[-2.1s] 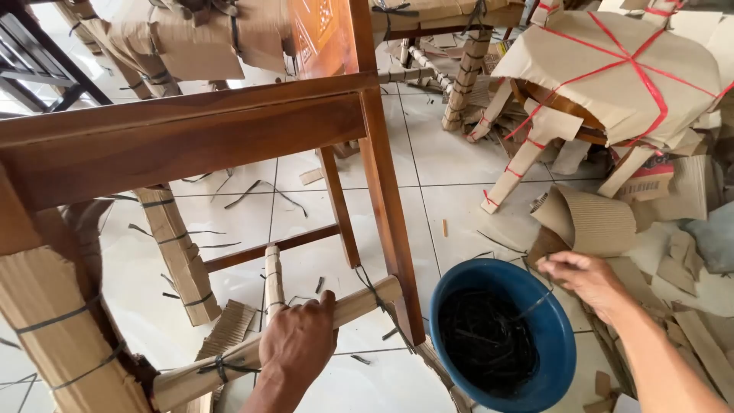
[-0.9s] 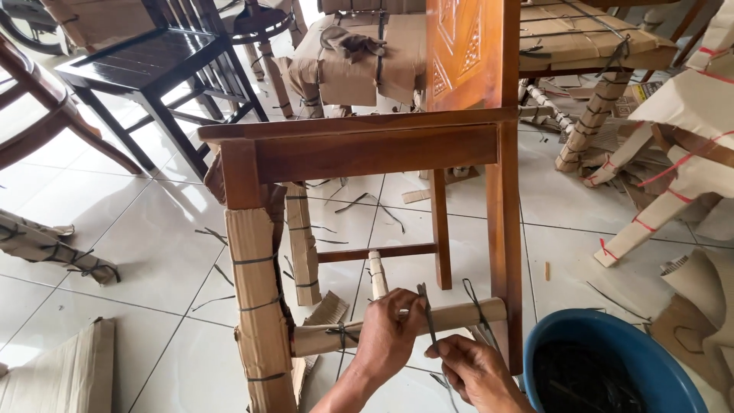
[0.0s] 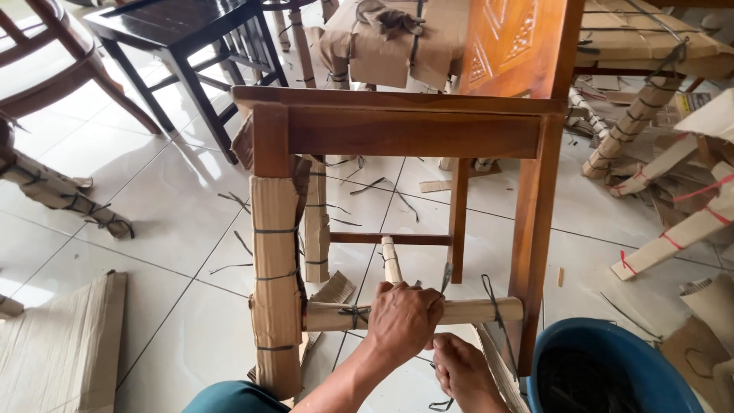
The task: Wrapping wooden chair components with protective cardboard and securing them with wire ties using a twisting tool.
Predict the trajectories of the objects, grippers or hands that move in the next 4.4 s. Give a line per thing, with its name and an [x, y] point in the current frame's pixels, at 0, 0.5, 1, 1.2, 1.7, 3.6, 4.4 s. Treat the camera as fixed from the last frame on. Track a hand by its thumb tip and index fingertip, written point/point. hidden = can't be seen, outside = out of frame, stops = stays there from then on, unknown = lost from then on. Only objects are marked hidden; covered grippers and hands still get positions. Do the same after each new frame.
black tie strip: [442, 296] [442, 312] [444, 309] [439, 311] [439, 305] [442, 302] [441, 312]
left hand: [439, 297]/[429, 315] [438, 296]/[447, 305] [433, 290]/[436, 307] [431, 289]/[434, 305] [438, 290]/[434, 303] [439, 293]/[438, 295] [432, 295]/[439, 285]
right hand: [437, 338]/[428, 353] [427, 309]/[433, 317] [434, 329]/[435, 323] [424, 350]/[446, 359] [448, 275]/[458, 303] [417, 331]/[413, 348] [453, 327]/[438, 336]

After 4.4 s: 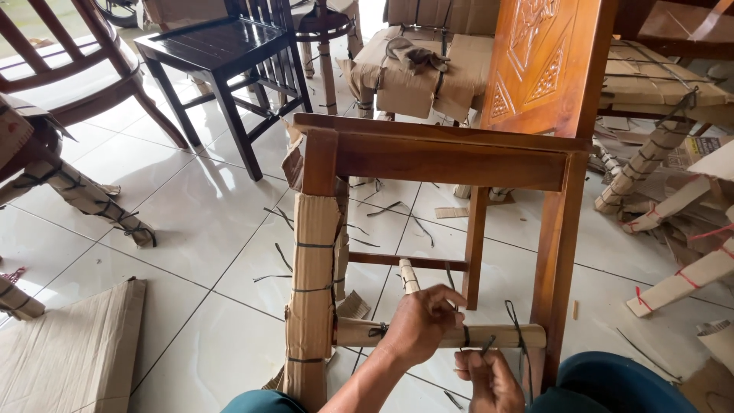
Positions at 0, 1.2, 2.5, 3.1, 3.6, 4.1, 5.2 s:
black tie strip: [466, 335] [482, 332] [464, 336] [458, 338] [459, 336] [462, 334] [472, 328]
left hand: [459, 318]/[465, 308] [472, 335]/[473, 336] [450, 296]/[449, 303] [422, 308]/[420, 315] [453, 296]/[451, 310] [469, 300]/[457, 317] [461, 333]/[462, 339]
right hand: [477, 351]/[461, 360] [488, 332]/[486, 341] [456, 372]/[451, 372] [453, 391]/[450, 373] [448, 363]/[445, 353] [476, 364]/[467, 359] [471, 336]/[483, 322]

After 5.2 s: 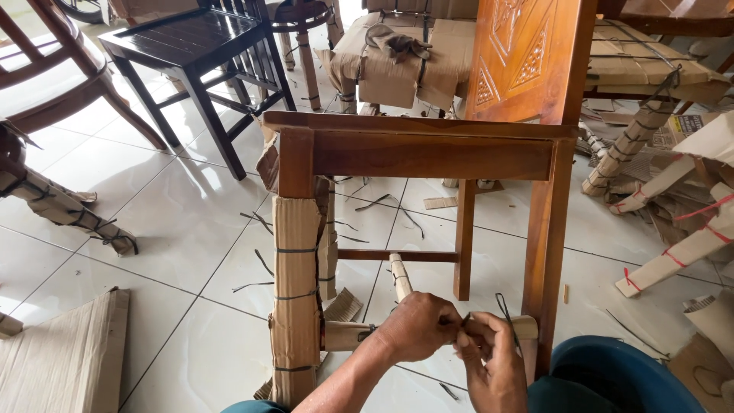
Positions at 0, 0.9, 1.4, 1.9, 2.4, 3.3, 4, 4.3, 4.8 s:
black tie strip: [464, 324] [464, 337] [450, 331] [454, 332] [454, 333] [448, 336] [456, 333] stops
left hand: [454, 329]/[455, 336] [452, 329]/[460, 294] [446, 340]/[446, 328] [439, 326]/[439, 333] [436, 322]/[436, 322] [442, 324]/[433, 333] [438, 328]/[440, 333] [440, 324]/[445, 324] [444, 322]/[449, 318]
right hand: [464, 332]/[475, 316] [461, 336]/[457, 336] [457, 339]/[452, 338] [463, 338]/[467, 343] [472, 347]/[470, 359] [446, 353]/[450, 322] [461, 350]/[453, 326] [457, 332]/[450, 326] [459, 328]/[452, 327]

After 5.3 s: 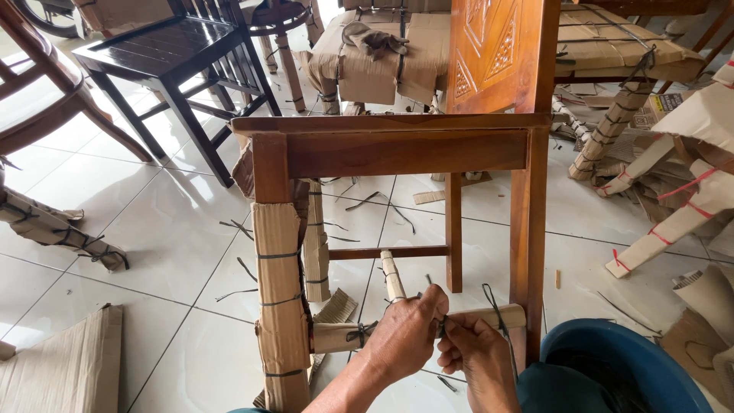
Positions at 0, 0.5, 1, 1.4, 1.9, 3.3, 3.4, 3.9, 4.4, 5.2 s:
left hand: [427, 319]/[437, 314] [427, 322]/[434, 317] [429, 318]/[436, 312] [426, 322]/[436, 312] [427, 320]/[436, 309] [419, 303]/[418, 309] [423, 304]/[420, 308] [428, 308]/[428, 310] [419, 279]/[408, 254] [295, 237]/[281, 246]
right hand: [450, 321]/[441, 325] [447, 322]/[440, 326] [445, 325]/[442, 326] [445, 325]/[441, 323] [446, 331]/[448, 329] [443, 339]/[446, 344] [440, 341]/[446, 346] [450, 354]/[452, 357] [471, 344]/[476, 347] [507, 281]/[510, 301]

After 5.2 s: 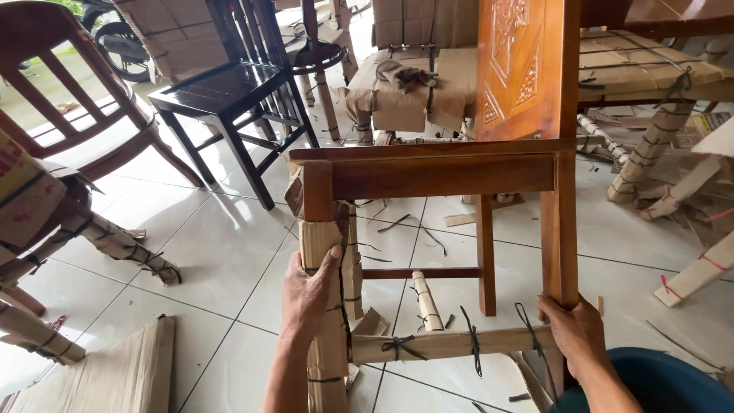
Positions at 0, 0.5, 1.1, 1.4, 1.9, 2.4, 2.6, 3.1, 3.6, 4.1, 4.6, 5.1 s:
corrugated cardboard wrap flap: [295, 195] [295, 195] [295, 195] [295, 195] [281, 192] [292, 184] [277, 196] [286, 190] [283, 191] [296, 198] [274, 186] [320, 185]
left hand: [338, 249]/[324, 258] [257, 244]/[251, 244] [336, 243]/[325, 232] [329, 228]/[331, 223] [288, 192]/[306, 200] [302, 187]/[314, 189] [301, 195]/[318, 201] [318, 204]/[320, 219] [319, 198]/[321, 195] [295, 219]/[292, 197] [284, 186]/[300, 203] [327, 210]/[333, 184]
right hand: [539, 299]/[542, 319] [541, 298]/[544, 307] [542, 299]/[547, 304] [545, 306]/[545, 320] [542, 307]/[548, 317] [542, 307]/[548, 311] stops

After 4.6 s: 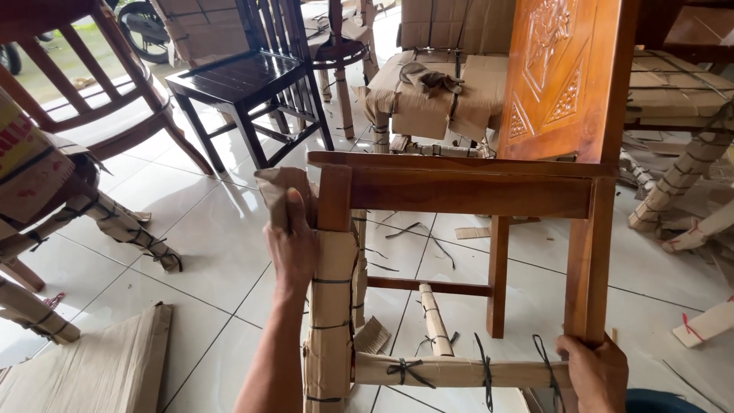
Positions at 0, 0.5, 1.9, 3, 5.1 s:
corrugated cardboard wrap flap: [284, 193] [334, 197] [333, 195] [333, 192] hidden
left hand: [296, 194]/[311, 212] [341, 224]/[348, 196] [346, 214]/[335, 178] [351, 219]/[339, 187] unknown
right hand: [560, 344]/[567, 349] [558, 343]/[565, 344] [558, 343]/[566, 344] [557, 339]/[565, 344] outside

